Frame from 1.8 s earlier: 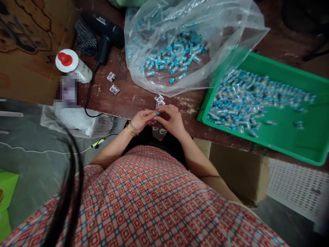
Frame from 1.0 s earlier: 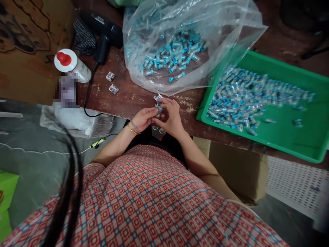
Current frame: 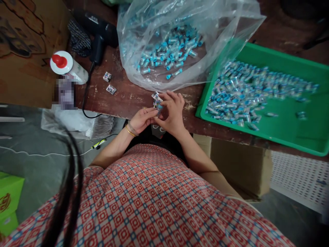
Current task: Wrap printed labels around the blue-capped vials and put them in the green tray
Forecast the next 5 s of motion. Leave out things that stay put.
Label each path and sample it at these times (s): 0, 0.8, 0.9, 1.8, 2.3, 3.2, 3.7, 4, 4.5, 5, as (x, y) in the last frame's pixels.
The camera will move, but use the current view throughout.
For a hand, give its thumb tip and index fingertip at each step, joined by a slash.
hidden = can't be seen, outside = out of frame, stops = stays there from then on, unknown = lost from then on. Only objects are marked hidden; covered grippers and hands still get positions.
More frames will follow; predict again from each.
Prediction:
blue-capped clear vial: (159, 108) (159, 114) (161, 113) (162, 113) (167, 108) (166, 113) (176, 103) (170, 102) (165, 109) (160, 114)
right hand: (154, 116)/(156, 106) (152, 119)/(159, 111) (154, 118)/(161, 110) (167, 108)/(166, 111) (171, 107)/(171, 108) (163, 114)/(161, 113) (182, 101)/(183, 94) (174, 100)/(174, 97) (167, 107)/(171, 106) (157, 119)/(160, 114)

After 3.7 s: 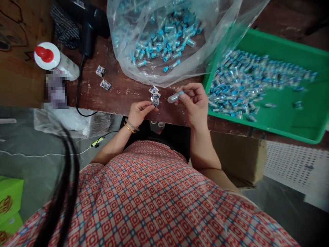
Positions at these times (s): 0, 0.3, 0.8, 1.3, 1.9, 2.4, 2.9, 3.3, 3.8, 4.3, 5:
blue-capped clear vial: (175, 97) (169, 97) (164, 104) (159, 110) (159, 110) (156, 107) (158, 107) (206, 91) hidden hidden hidden
small printed label: (156, 106) (158, 108) (160, 107) (156, 111) (156, 111) (155, 110) (181, 100) (202, 92) hidden hidden hidden
left hand: (156, 105)/(155, 106) (160, 108)/(158, 108) (162, 110)/(161, 109) (159, 108)/(162, 114) (160, 109)/(163, 112) (157, 103)/(161, 107) (160, 105)/(164, 105) (161, 106)/(162, 103) (150, 105)/(150, 103) (156, 99)/(152, 100) (159, 97)/(154, 100)
right hand: (182, 94)/(183, 87) (174, 94)/(174, 91) (166, 102)/(171, 100) (156, 115)/(159, 110) (156, 114)/(159, 111) (152, 120)/(161, 96) (155, 117)/(163, 97) (203, 96)/(205, 91) (154, 100)/(152, 97) (156, 96)/(156, 96) (161, 92)/(159, 95)

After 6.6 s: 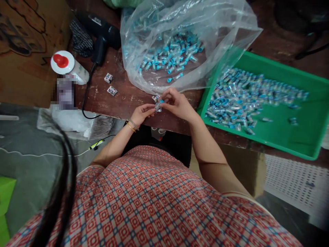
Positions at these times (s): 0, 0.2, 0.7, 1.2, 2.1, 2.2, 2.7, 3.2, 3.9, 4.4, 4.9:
blue-capped clear vial: (159, 105) (158, 107) (159, 112) hidden hidden hidden hidden hidden hidden hidden hidden
blue-capped clear vial: hidden hidden (180, 68) (180, 68) (180, 68) (180, 68) (176, 70) (159, 91) (157, 109) (159, 110) hidden
small printed label: hidden hidden hidden hidden (156, 108) (156, 107) (150, 104) (150, 106) (155, 111) (158, 112) hidden
left hand: (157, 110)/(155, 108) (157, 110)/(159, 110) (161, 111)/(160, 110) (153, 108)/(152, 106) (156, 107)/(153, 109) (156, 106)/(153, 108) (150, 105)/(147, 107) (151, 109)/(147, 109) (157, 111)/(158, 110) (161, 111)/(161, 111) (151, 108)/(151, 107)
right hand: (158, 106)/(158, 99) (156, 110)/(158, 106) (156, 115)/(157, 112) (216, 97)/(225, 91) (159, 105)/(158, 109) (159, 105)/(158, 108) (171, 73)/(168, 74) (163, 83)/(162, 85) (156, 111)/(156, 109) (161, 112)/(160, 111) (167, 107)/(164, 105)

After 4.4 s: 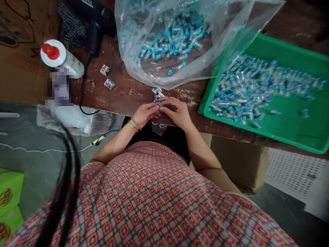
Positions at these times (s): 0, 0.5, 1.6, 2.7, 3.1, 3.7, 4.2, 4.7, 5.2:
blue-capped clear vial: hidden hidden (161, 49) (164, 98) (163, 97) (164, 100) (164, 101) (167, 98) (161, 104)
small printed label: hidden hidden (148, 98) (150, 100) (151, 101) (156, 101) (156, 102) (157, 105) (159, 107)
left hand: (161, 105)/(162, 106) (151, 103)/(151, 101) (148, 98)/(144, 101) (150, 98)/(149, 98) (155, 100)/(150, 105) (159, 104)/(154, 104) (156, 105)/(155, 106) (159, 110)/(152, 109) (161, 111)/(159, 109)
right hand: (161, 107)/(161, 105) (168, 101)/(165, 99) (158, 58)/(160, 56) (162, 100)/(161, 97) (156, 94)/(158, 98) (159, 100)/(158, 103) (158, 103)/(158, 105) (167, 97)/(168, 93) (158, 104)/(163, 103)

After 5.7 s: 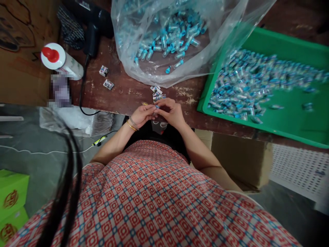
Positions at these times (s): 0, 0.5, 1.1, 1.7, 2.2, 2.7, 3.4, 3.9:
blue-capped clear vial: (179, 63) (179, 63) (179, 63) (179, 63) (179, 63) (178, 64) (154, 103) (156, 105)
small printed label: hidden hidden (158, 98) (154, 97) (152, 94) (152, 98) (151, 110) (155, 107)
left hand: (159, 107)/(157, 110) (153, 103)/(151, 102) (158, 99)/(156, 97) (157, 97)/(154, 101) (152, 97)/(150, 98) (151, 98)/(147, 103) (154, 116)/(149, 116) (157, 112)/(157, 110)
right hand: (153, 109)/(155, 108) (211, 84)/(220, 78) (158, 100)/(159, 98) (156, 97)/(154, 95) (152, 94)/(151, 96) (174, 59)/(179, 59) (154, 100)/(156, 97) (155, 103)/(156, 104)

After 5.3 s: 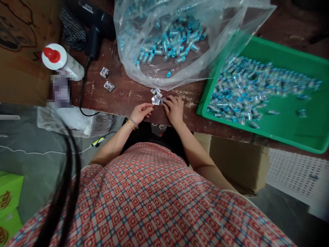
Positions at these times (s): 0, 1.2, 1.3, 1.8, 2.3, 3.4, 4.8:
blue-capped clear vial: (181, 60) (181, 60) (181, 60) (171, 63) (158, 99) (182, 98) hidden
small printed label: hidden (156, 100) (154, 100) (151, 101) (155, 102) (179, 99) hidden
left hand: (154, 108)/(153, 106) (157, 102)/(153, 104) (155, 101)/(151, 103) (150, 102)/(147, 103) (155, 106)/(152, 106) (161, 102)/(163, 102) (145, 99)/(145, 101)
right hand: (164, 104)/(161, 102) (161, 95)/(161, 98) (168, 78)/(167, 80) (168, 69)/(170, 65) (158, 99)/(158, 93) (177, 99)/(181, 95) (169, 78)/(166, 78)

